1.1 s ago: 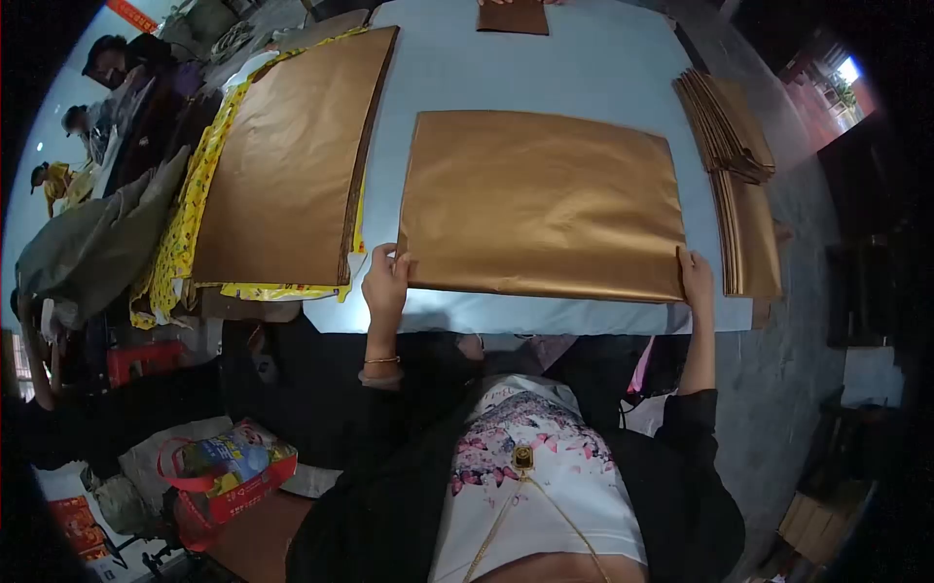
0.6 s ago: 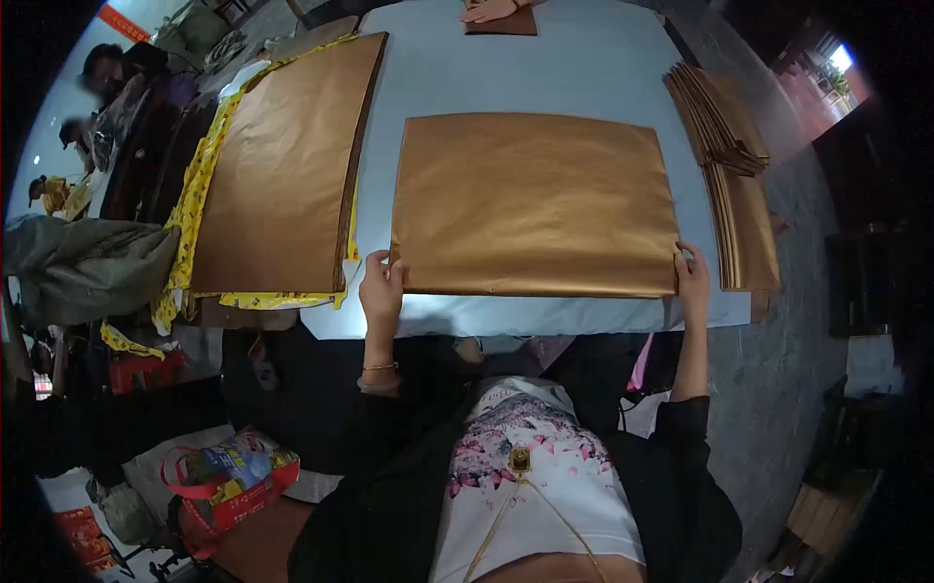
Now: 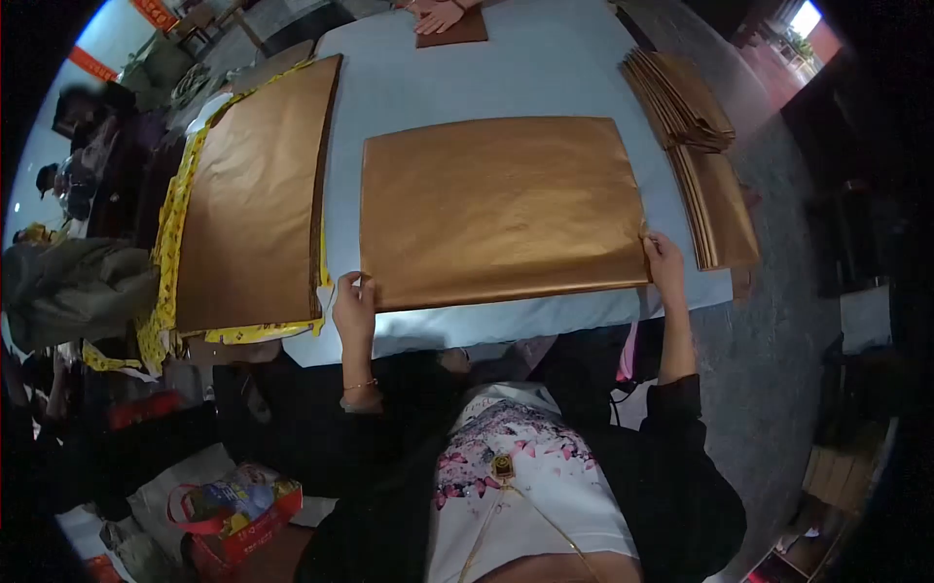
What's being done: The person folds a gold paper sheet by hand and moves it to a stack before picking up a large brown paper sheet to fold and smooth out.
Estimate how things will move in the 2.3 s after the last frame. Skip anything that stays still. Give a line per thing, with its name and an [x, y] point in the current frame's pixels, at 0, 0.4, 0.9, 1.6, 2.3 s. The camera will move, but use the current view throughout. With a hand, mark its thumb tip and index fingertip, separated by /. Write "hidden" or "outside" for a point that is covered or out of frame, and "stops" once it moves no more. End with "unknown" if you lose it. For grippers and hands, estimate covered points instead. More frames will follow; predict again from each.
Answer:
left hand: [371, 282]/[358, 275] [371, 281]/[360, 275] [370, 279]/[357, 272] [371, 279]/[365, 267] [390, 295]/[378, 274]

